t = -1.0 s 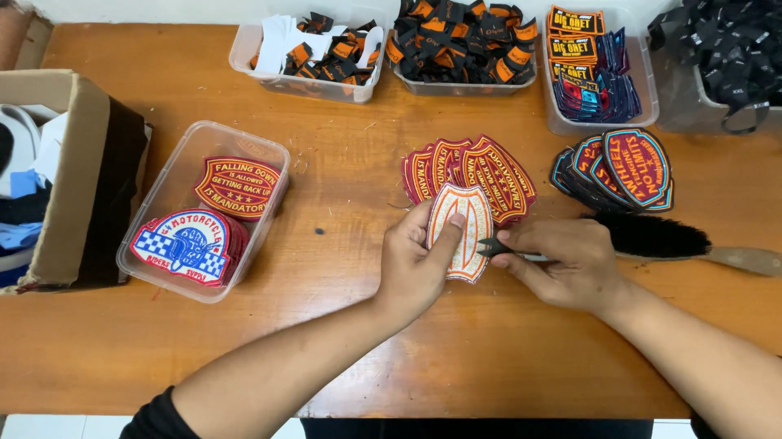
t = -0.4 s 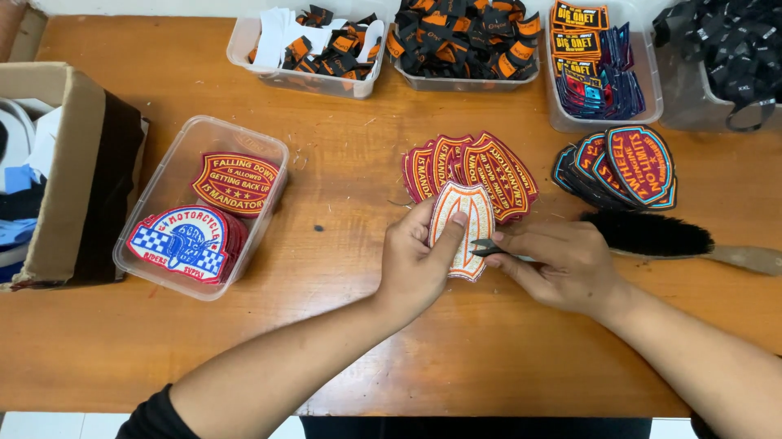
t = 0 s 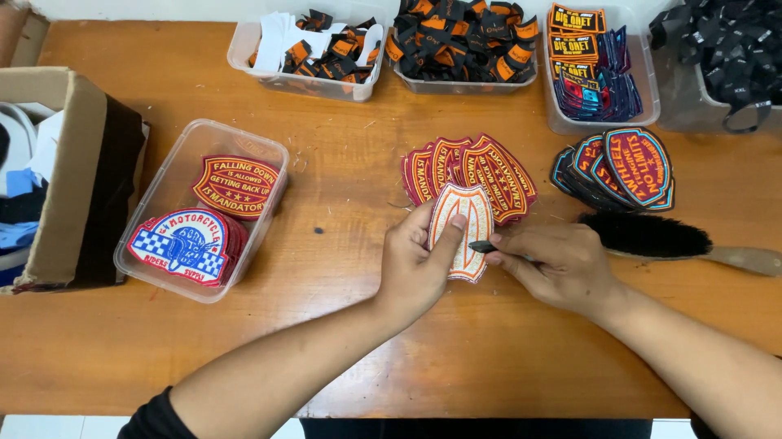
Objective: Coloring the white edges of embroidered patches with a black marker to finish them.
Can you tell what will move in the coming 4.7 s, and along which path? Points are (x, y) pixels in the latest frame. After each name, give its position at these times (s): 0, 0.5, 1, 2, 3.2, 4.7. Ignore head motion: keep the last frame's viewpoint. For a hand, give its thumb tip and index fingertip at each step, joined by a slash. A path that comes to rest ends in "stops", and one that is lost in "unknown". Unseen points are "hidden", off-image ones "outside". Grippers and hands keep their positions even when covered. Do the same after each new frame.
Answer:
small black thread snips: (505, 251) (506, 250) (502, 262) (503, 259) (502, 261) (527, 274)
left hand: (459, 217)/(469, 213) (458, 216)/(466, 210) (460, 216)/(468, 212) (454, 212)/(464, 209) (453, 214)/(460, 207) (443, 206)/(456, 206)
right hand: (492, 248)/(489, 248) (494, 249)/(494, 243) (491, 264)/(494, 259) (490, 262)/(494, 259) (491, 258)/(493, 265) (488, 286)/(505, 277)

